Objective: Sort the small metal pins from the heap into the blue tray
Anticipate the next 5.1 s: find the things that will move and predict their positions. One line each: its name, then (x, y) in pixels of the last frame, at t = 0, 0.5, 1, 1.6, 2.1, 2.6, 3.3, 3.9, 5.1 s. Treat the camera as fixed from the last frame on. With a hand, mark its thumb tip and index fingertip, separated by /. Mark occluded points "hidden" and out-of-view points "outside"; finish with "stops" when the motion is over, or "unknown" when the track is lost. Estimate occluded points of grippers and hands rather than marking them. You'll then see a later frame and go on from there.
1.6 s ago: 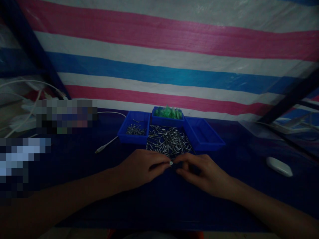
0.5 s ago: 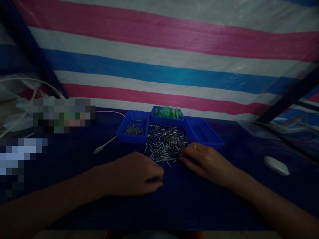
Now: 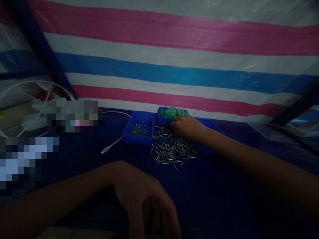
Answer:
small metal pin: hidden hidden hidden (180, 178) (180, 173) (178, 175) (179, 176) (181, 178) (180, 170)
left hand: outside outside/(192, 217) (169, 230)/(188, 212) (180, 185)/(177, 186) (174, 176)/(173, 179) (173, 176)/(173, 179) (175, 177)/(176, 181) (175, 178)/(176, 181) (173, 172)/(171, 174)
right hand: (174, 127)/(174, 129) (171, 127)/(172, 128) (173, 127)/(173, 127) (187, 182)/(187, 184) (185, 178)/(185, 178) (184, 182)/(183, 182) (183, 182)/(184, 183) (183, 185)/(184, 185) (184, 177)/(182, 176)

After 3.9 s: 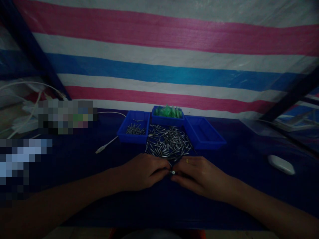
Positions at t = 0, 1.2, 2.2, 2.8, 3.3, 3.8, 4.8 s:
small metal pin: (173, 173) (172, 165) (142, 122) hidden hidden hidden hidden
left hand: (168, 173)/(168, 177) (165, 168)/(164, 170) (141, 127)/(137, 130) (155, 154)/(149, 154) (157, 168)/(154, 166) (161, 172)/(163, 167) (160, 172)/(166, 170)
right hand: (174, 179)/(176, 179) (175, 172)/(174, 171) (177, 172)/(173, 170) (178, 172)/(175, 171) (179, 170)/(170, 158) (180, 172)/(175, 169) (179, 164)/(173, 160)

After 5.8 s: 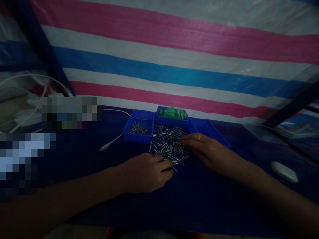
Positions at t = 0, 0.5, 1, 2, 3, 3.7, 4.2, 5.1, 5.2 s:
empty blue plastic tray: (208, 131) (208, 131) (208, 131) (208, 131) (211, 135) (213, 127) stops
right hand: (192, 147)/(178, 144) (182, 143)/(177, 142) (187, 147)/(184, 148) (184, 178)/(186, 180) (207, 136)/(202, 135) (190, 133)/(180, 134) (188, 131)/(178, 132) (186, 137)/(181, 135) (188, 136)/(182, 134)

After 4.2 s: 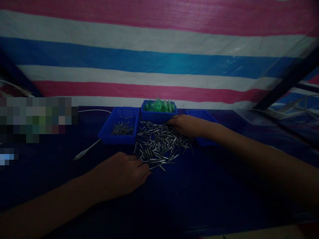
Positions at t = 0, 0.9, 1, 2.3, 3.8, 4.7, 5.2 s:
empty blue plastic tray: (202, 118) (202, 118) (202, 118) (202, 118) (202, 118) (204, 127) (200, 128)
left hand: (146, 173)/(141, 175) (147, 173)/(141, 175) (147, 172)/(141, 175) (146, 170)/(139, 173) (143, 165)/(140, 164) (135, 161)/(141, 161) unknown
right hand: (176, 126)/(166, 127) (174, 133)/(169, 131) (176, 132)/(170, 129) (180, 137)/(176, 138) (189, 153)/(184, 154) (199, 140)/(199, 135) (194, 144)/(189, 134)

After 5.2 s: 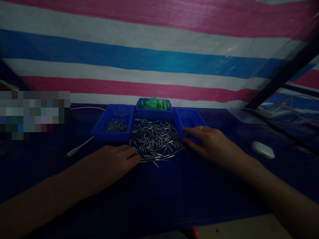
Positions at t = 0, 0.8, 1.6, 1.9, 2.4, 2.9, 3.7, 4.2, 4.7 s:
small metal pin: hidden (158, 179) (151, 175) (152, 175) (159, 204) (156, 175) (155, 171) (153, 174) (152, 169)
right hand: (185, 140)/(181, 130) (163, 182)/(159, 185) (160, 178)/(166, 182) (160, 178)/(164, 188) (157, 194)/(165, 197) (161, 179)/(164, 182) (159, 173)/(163, 181) (159, 180)/(156, 178) (161, 174)/(162, 178)

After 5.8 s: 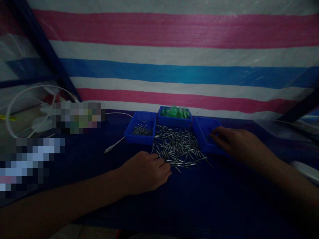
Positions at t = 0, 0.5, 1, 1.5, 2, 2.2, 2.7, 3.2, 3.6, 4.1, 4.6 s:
small metal pin: hidden hidden hidden hidden (180, 180) (183, 181) (184, 182) (187, 195) (183, 185) (183, 180) (184, 177)
left hand: (169, 172)/(162, 172) (166, 169)/(161, 170) (164, 167)/(161, 170) (167, 170)/(162, 170) (176, 182)/(170, 180) (177, 184)/(170, 181) (177, 186)/(175, 180) (182, 193)/(186, 191) (177, 186)/(174, 184) (178, 182)/(169, 182) (179, 178)/(171, 178)
right hand: (211, 137)/(212, 136) (225, 174)/(219, 168) (204, 190)/(198, 187) (198, 189)/(192, 189) (191, 189)/(186, 184) (191, 184)/(193, 189) (191, 184)/(196, 191) (189, 188)/(196, 196) (188, 191)/(187, 188) (190, 182)/(193, 188) (191, 181)/(195, 187)

